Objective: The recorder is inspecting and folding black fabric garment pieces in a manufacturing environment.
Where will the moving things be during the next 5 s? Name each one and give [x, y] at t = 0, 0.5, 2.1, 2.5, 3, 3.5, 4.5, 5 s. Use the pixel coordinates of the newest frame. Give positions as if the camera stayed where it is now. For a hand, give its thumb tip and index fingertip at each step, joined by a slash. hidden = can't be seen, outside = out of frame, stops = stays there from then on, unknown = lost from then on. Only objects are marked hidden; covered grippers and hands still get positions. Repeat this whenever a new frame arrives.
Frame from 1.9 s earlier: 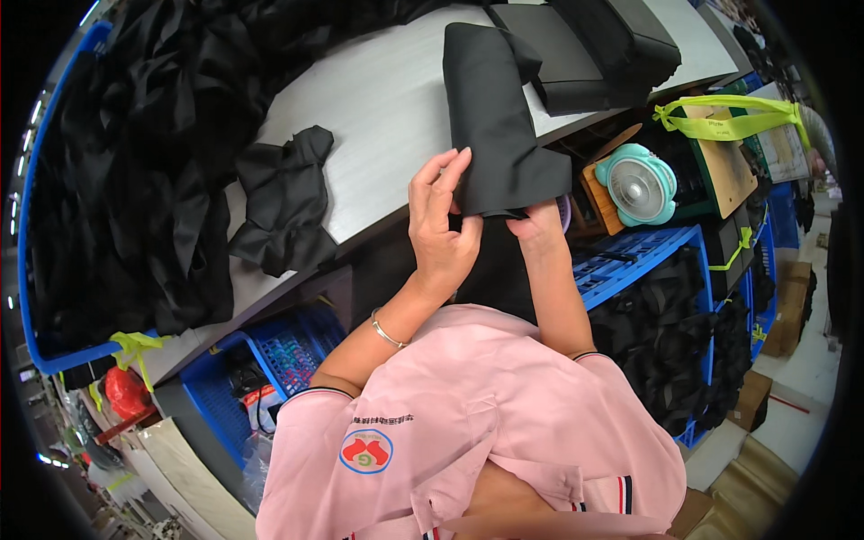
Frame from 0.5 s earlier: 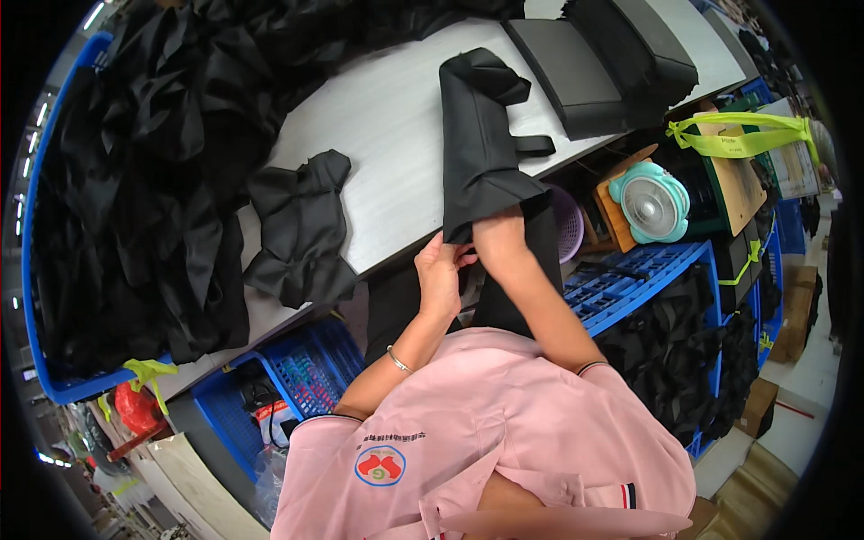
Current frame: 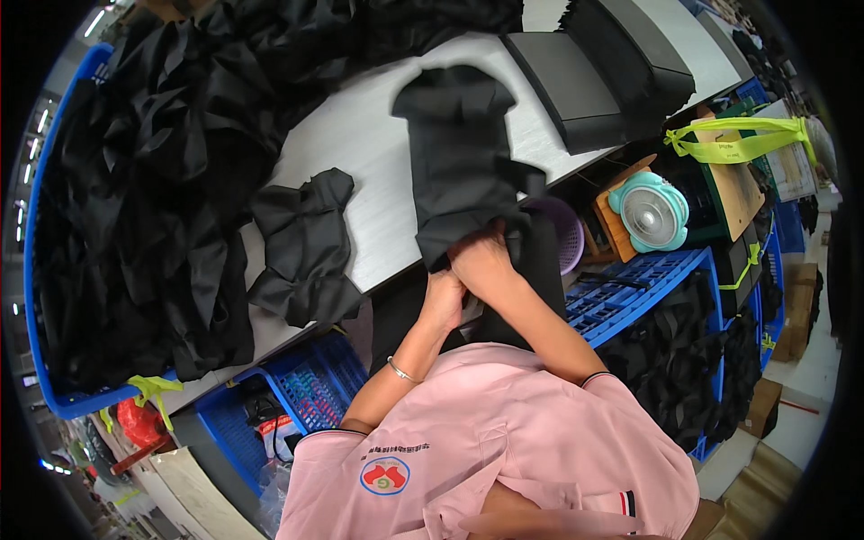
black fabric sleeve with loop: [462, 162] [459, 190] [724, 407] hidden hidden hidden hidden hidden
black fabric sleeve with loop: [304, 250] [304, 250] [304, 250] [304, 250] [304, 250] [322, 230] [522, 245] [429, 224]
left hand: [469, 264]/[478, 262] [443, 280]/[441, 278] [391, 185]/[382, 169] [368, 284]/[361, 274] [289, 311]/[251, 305] [337, 267]/[304, 262] [545, 352]/[543, 348] [380, 138]/[382, 139]
right hand: [440, 248]/[443, 228] [441, 267]/[442, 252] [687, 406]/[693, 406] [659, 336]/[669, 339] [379, 316]/[368, 289] [372, 247]/[365, 228] [479, 148]/[471, 143] [459, 300]/[456, 304]

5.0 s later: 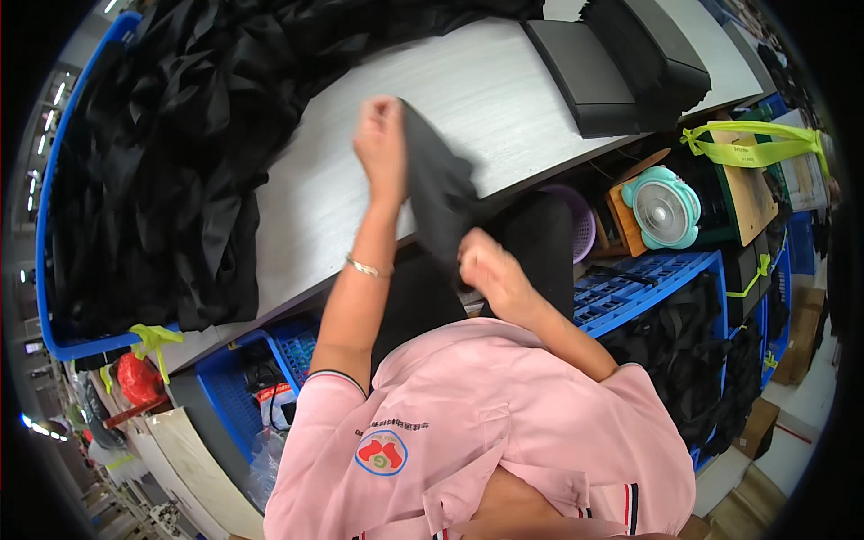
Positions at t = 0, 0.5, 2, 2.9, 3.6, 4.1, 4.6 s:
black fabric sleeve with loop: [439, 189] [478, 231] [406, 266] [404, 216] [447, 136] [468, 137] [470, 129]
left hand: [397, 107]/[399, 109] [474, 175]/[473, 178] [442, 187]/[438, 166] [420, 230]/[418, 195] [408, 165]/[401, 151] [462, 178]/[455, 158] [432, 173]/[432, 167]
right hand: [463, 268]/[461, 272] [490, 195]/[490, 188] [509, 231]/[493, 229] [502, 231]/[510, 235] [477, 176]/[463, 168] [500, 153]/[475, 154] [478, 177]/[476, 163]

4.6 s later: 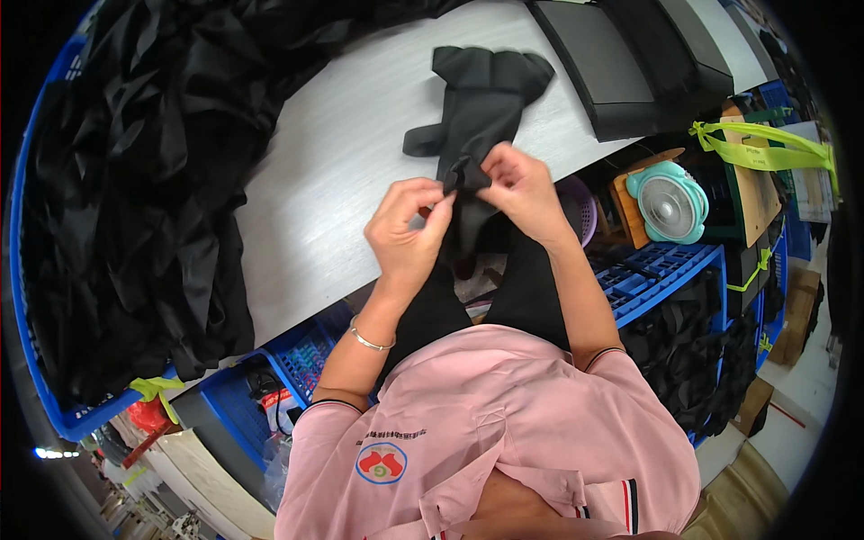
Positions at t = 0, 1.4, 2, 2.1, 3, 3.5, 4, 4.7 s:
black fabric sleeve with loop: [475, 135] [482, 129] [482, 132] [482, 132] [441, 100] [441, 100] [441, 100] [478, 103]
dark gray rectangular insert panel: hidden [606, 69] [606, 69] [606, 69] [610, 72] [574, 257] [552, 251] [532, 255]
left hand: [433, 191]/[433, 185] [445, 152]/[470, 136] [456, 150]/[482, 140] [455, 152]/[482, 142] [529, 210]/[535, 185] [539, 250]/[576, 237] [552, 255]/[541, 224] [485, 210]/[525, 181]
right hand: [483, 188]/[481, 172] [541, 160]/[550, 159] [527, 161]/[533, 150] [528, 156]/[535, 146] [591, 114]/[600, 124] [565, 313]/[562, 307] [555, 296]/[558, 261] [535, 231]/[536, 219]

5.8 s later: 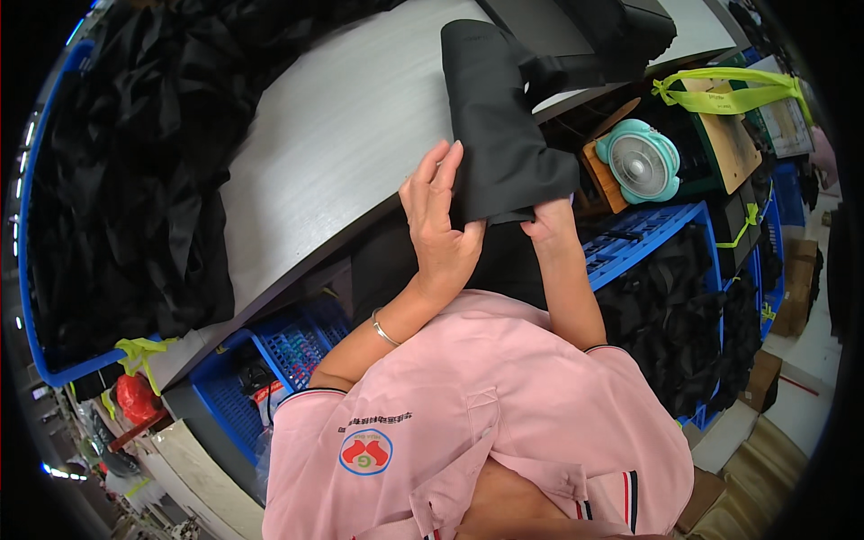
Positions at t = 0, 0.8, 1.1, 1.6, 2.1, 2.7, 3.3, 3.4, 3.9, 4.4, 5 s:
black fabric sleeve with loop: [497, 128] [494, 122] [478, 115] [455, 113] [449, 110] [438, 142] [460, 219] [463, 227] [512, 227] [575, 250] [603, 261]
left hand: [464, 204]/[463, 147] [458, 202]/[461, 157] [417, 200]/[413, 167] [428, 201]/[435, 209] [445, 205]/[456, 209] [412, 226]/[423, 203] [429, 235]/[444, 222] [428, 226]/[447, 218] [494, 224]/[498, 212] [555, 306]/[556, 288] [557, 286]/[564, 256]
right hand: [524, 151]/[511, 139] [512, 162]/[503, 143] [466, 166]/[465, 151] [416, 200]/[427, 184] [418, 187]/[422, 171] [422, 237]/[431, 218] [502, 214]/[497, 209] [504, 227]/[492, 217] [546, 220]/[545, 216] [609, 255]/[618, 260] [615, 284]/[607, 273]

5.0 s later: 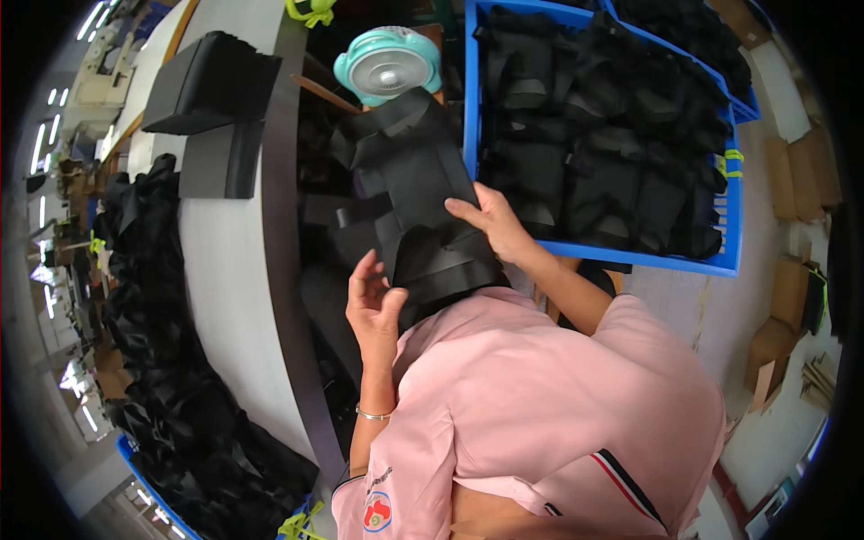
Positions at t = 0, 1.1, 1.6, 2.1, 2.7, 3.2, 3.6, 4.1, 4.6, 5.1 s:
black fabric sleeve with loop: [419, 202] [306, 317] [292, 304] [280, 309] [290, 295] [662, 148] [675, 187] hidden hidden hidden
left hand: [399, 279]/[380, 255] [300, 333]/[299, 316] [250, 356]/[234, 355] [290, 292]/[263, 270] [276, 307]/[251, 293] [269, 316]/[254, 311] [269, 316]/[252, 312] [280, 311]/[261, 311] [174, 273]/[164, 275] [242, 329]/[237, 331]
right hand: [445, 203]/[440, 198] [302, 297]/[310, 301] [284, 290]/[297, 268] [330, 299]/[339, 294] [332, 280]/[332, 266] [660, 190]/[667, 187] [637, 205]/[663, 182] [671, 186]/[680, 175] [447, 168]/[432, 143] [281, 288]/[250, 284]

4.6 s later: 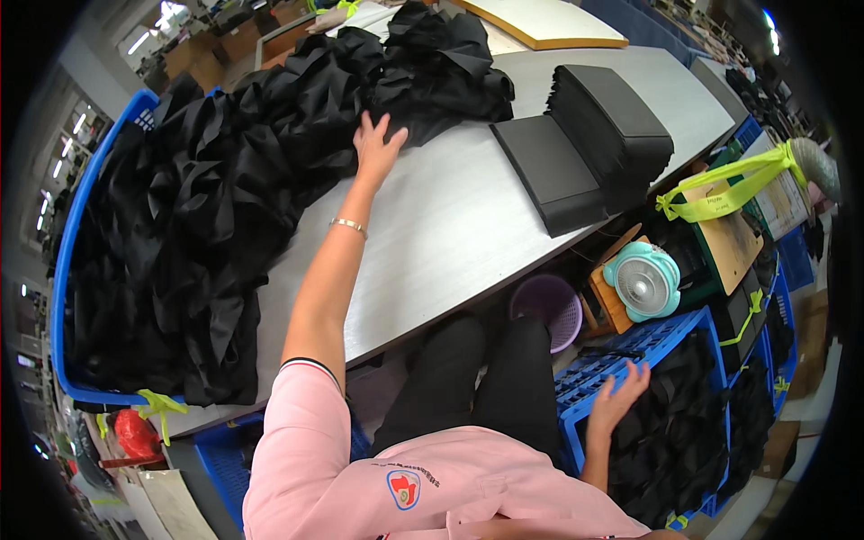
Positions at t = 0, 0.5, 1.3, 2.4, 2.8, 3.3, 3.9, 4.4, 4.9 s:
black fabric sleeve with loop: hidden [450, 272] [466, 288] [508, 364] [512, 327] [463, 293] [455, 352] [445, 395] [468, 374]
left hand: [405, 136]/[391, 118] [421, 276]/[425, 276] [450, 303]/[459, 283] [468, 326]/[463, 315] [481, 331]/[452, 297] [426, 269]/[435, 262] [448, 302]/[443, 305] [411, 336]/[435, 343] [461, 356]/[494, 353]
right hand: [615, 381]/[631, 364] [488, 307]/[493, 280] [493, 352]/[496, 345] [489, 274]/[492, 252] [498, 275]/[493, 258] [451, 299]/[443, 285] [470, 326]/[492, 287] [483, 340]/[469, 360] [419, 394]/[422, 406]

